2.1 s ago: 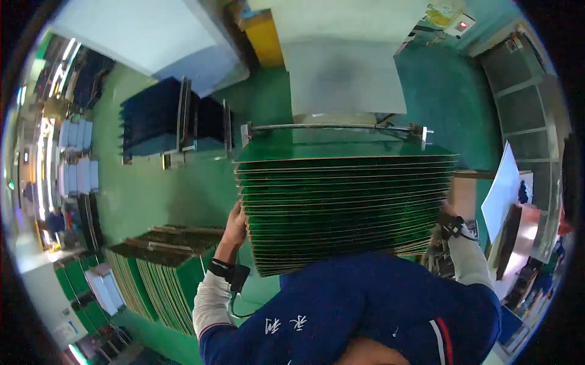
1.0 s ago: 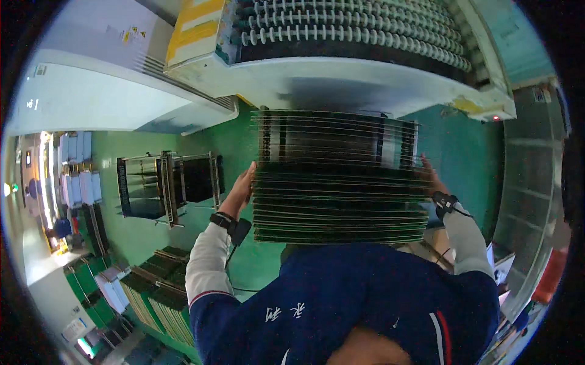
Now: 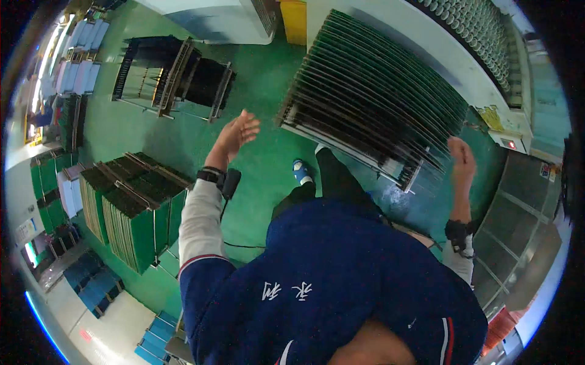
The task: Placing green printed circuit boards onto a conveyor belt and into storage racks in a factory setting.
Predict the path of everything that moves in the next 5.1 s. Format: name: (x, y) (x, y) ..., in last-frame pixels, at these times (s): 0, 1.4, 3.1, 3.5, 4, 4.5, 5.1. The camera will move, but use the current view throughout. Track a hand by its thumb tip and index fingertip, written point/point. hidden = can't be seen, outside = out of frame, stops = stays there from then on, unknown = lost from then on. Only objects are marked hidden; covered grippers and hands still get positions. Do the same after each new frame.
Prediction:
green circuit board: hidden (362, 123) (467, 0) outside stops
green circuit board: hidden hidden hidden hidden hidden (371, 157) (363, 146)
left hand: (243, 113)/(253, 118) (266, 206)/(271, 206) (272, 212)/(276, 211) (279, 221)/(283, 220) (278, 211)/(281, 209) (272, 215)/(276, 213) (267, 214)/(272, 212)
right hand: (455, 146)/(451, 140) (382, 147)/(386, 136) (491, 29)/(485, 26) outside (444, 56)/(432, 57) (396, 156)/(392, 141) (391, 145)/(394, 135)

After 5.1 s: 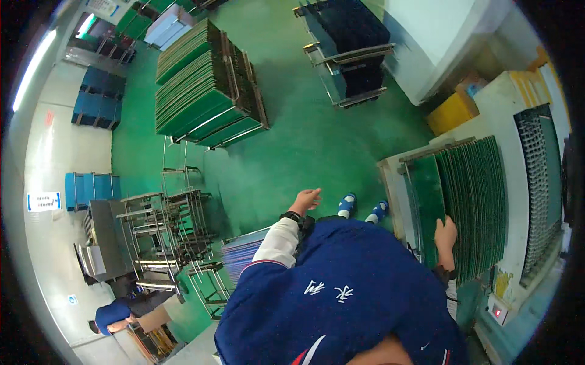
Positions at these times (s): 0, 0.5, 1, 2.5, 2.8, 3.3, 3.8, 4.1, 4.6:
green circuit board: (426, 205) (430, 207) (459, 213) (542, 192) (547, 192) (549, 192) (550, 183) (545, 192) (545, 190)
left hand: (319, 189)/(319, 193) (318, 192)/(318, 197) (325, 188)/(323, 192) (335, 178)/(332, 181) (338, 177)/(334, 179) (338, 172)/(335, 176) (336, 175)/(333, 179) (333, 178)/(331, 182) (338, 174)/(334, 177)
right hand: (441, 220)/(446, 216) (442, 219)/(447, 215) (487, 238)/(492, 233) (531, 223)/(531, 223) (535, 225)/(534, 225) (534, 225)/(533, 224) (535, 205)/(537, 207) (529, 204)/(532, 207) (533, 212)/(532, 211)

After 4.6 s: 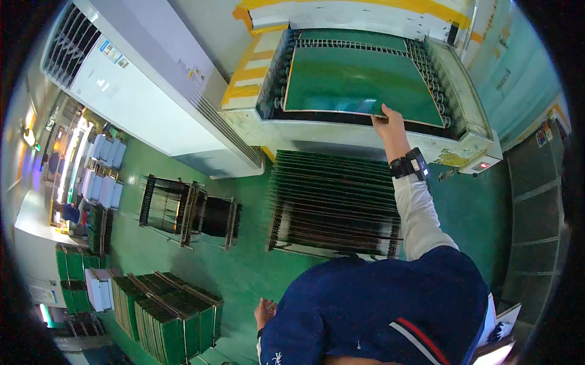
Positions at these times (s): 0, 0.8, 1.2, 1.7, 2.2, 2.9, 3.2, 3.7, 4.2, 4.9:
green circuit board: (356, 84) (356, 65) (337, 83) stops
left hand: (261, 301)/(265, 301) (263, 303)/(267, 304) (263, 303)/(268, 304) (266, 302)/(270, 301) (266, 309)/(272, 308) (268, 313)/(273, 313) stops
right hand: (380, 105)/(378, 105) (376, 94)/(380, 91) (379, 107)/(372, 111) (352, 145)/(347, 151) (324, 242)/(323, 241) (320, 259)/(319, 248) (329, 251)/(331, 241) (332, 243)/(336, 234) (330, 244)/(336, 231) (330, 242)/(335, 227)

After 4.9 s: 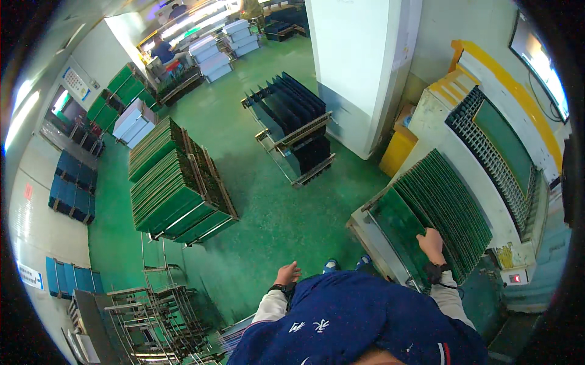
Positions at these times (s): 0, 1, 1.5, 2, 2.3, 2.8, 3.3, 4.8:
green circuit board: (400, 228) (400, 229) (399, 230) (430, 225) (483, 193) (498, 182) (498, 169) (493, 155)
left hand: (295, 262)/(297, 266) (296, 262)/(298, 266) (300, 259)/(301, 263) (300, 258)/(301, 262) (307, 250)/(308, 254) (313, 239)/(312, 244) (308, 241)/(307, 246) (304, 246)/(304, 250)
right hand: (419, 238)/(427, 232) (421, 236)/(427, 232) (417, 239)/(422, 237) (448, 241)/(450, 236) (511, 234)/(511, 228) (503, 221)/(503, 219) (490, 201)/(485, 204) (484, 193)/(480, 190)

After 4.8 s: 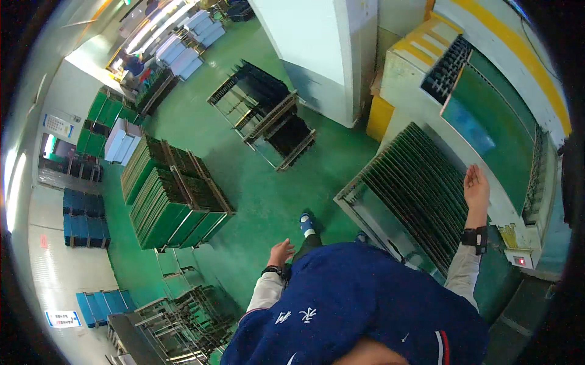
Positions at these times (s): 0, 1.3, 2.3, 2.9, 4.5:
metal rack of dark blue boards: (251, 99) (251, 99) (251, 99) (251, 99) (251, 112)
left hand: (287, 240)/(290, 243) (236, 199)/(239, 203) (235, 94)/(229, 86) (250, 90)/(245, 83) (218, 91)/(216, 90)
right hand: (479, 168)/(473, 164) (287, 132)/(284, 137) (283, 147)/(284, 151) (306, 151)/(307, 152) (299, 135)/(296, 138)

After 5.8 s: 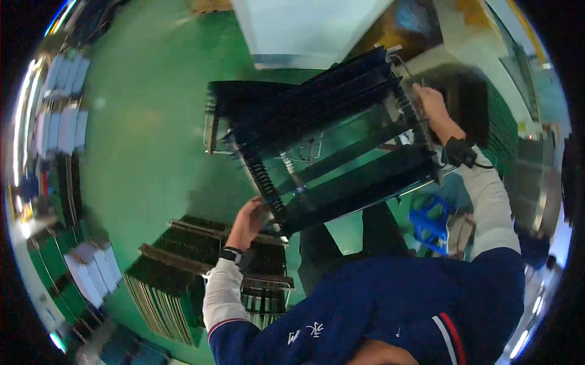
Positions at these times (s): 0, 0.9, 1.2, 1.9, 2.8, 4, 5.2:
metal rack of dark blue boards: (329, 141) (271, 113) (263, 103) (257, 101) (263, 108) (263, 108) (317, 137)
left hand: (257, 203)/(260, 199) (352, 173)/(352, 165) (357, 143)/(359, 137) (358, 108)/(361, 93) (340, 168)/(342, 164) (241, 122)/(221, 122) (303, 151)/(277, 142)
right hand: (415, 86)/(416, 98) (186, 72)/(198, 65) (172, 90)/(184, 79) (171, 102)/(177, 96) (246, 23)/(244, 27) (320, 112)/(321, 113) (368, 153)/(362, 156)

